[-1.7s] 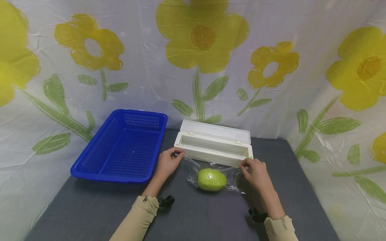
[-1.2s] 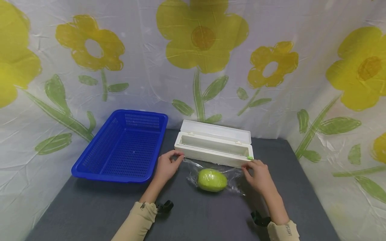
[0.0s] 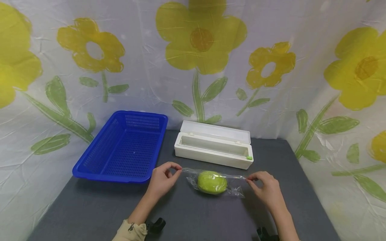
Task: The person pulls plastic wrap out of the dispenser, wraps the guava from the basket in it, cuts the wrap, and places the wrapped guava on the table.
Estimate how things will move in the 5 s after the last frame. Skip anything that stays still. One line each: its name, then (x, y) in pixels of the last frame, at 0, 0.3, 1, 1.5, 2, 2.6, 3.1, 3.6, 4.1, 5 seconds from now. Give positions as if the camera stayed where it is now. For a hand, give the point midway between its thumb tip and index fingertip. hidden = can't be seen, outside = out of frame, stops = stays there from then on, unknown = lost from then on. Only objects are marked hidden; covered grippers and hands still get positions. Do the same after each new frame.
clear plastic wrap sheet: (213, 180) (213, 181) (213, 184) (213, 188) stops
left hand: (178, 170) (178, 175) (177, 185) (180, 190) (182, 191) (185, 193) (180, 193) (190, 186) (205, 185) (202, 189)
right hand: (243, 180) (244, 184) (241, 194) (236, 198) (231, 197) (227, 196) (230, 197) (234, 189) (211, 180) (207, 185)

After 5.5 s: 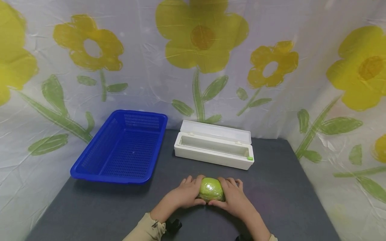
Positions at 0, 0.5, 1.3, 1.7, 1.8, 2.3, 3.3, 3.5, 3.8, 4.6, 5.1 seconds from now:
clear plastic wrap sheet: (212, 189) (211, 190) (212, 190) (212, 190) (212, 190) (211, 190) (209, 190) (209, 190) (209, 190) (212, 193) (210, 198)
left hand: (202, 190) (205, 189) (202, 191) (202, 191) (203, 191) (207, 188) (206, 183) (206, 182) (206, 186) (204, 186) (204, 182)
right hand: (209, 190) (204, 189) (210, 193) (209, 193) (209, 193) (208, 183) (207, 181) (207, 181) (212, 177) (214, 183) (213, 187)

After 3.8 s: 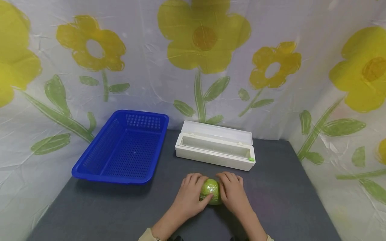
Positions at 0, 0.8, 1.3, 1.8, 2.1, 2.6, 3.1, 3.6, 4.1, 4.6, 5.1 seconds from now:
green guava: (210, 191) (212, 192) (209, 192) (206, 193) (206, 193) stops
clear plastic wrap sheet: (210, 191) (213, 194) (211, 199) (206, 200) (205, 200) stops
left hand: (207, 187) (205, 187) (205, 183) (204, 182) (199, 177) (201, 180) (201, 179) (204, 184) (202, 181) stops
right hand: (213, 178) (215, 183) (214, 188) (210, 190) (210, 186) (207, 183) (206, 183) (205, 183) (204, 185) (203, 181) (202, 185)

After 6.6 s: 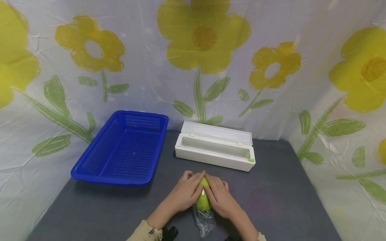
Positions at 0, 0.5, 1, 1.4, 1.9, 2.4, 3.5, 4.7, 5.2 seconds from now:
left hand: (201, 177) (197, 178) (200, 176) (200, 178) (201, 177) (201, 178) (199, 176) (199, 177) (199, 185)

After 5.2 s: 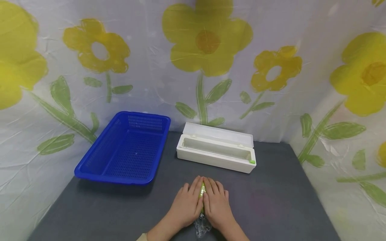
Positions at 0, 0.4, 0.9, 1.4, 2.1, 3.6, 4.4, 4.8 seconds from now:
clear plastic wrap sheet: (203, 204) (202, 203) (202, 201) (204, 195) (203, 191) stops
left hand: (200, 186) (201, 183) (201, 184) (201, 185) (194, 182) (197, 172) (202, 176) (202, 174)
right hand: (200, 184) (203, 183) (201, 190) (203, 190) (209, 188) (205, 182) (202, 172) (203, 174)

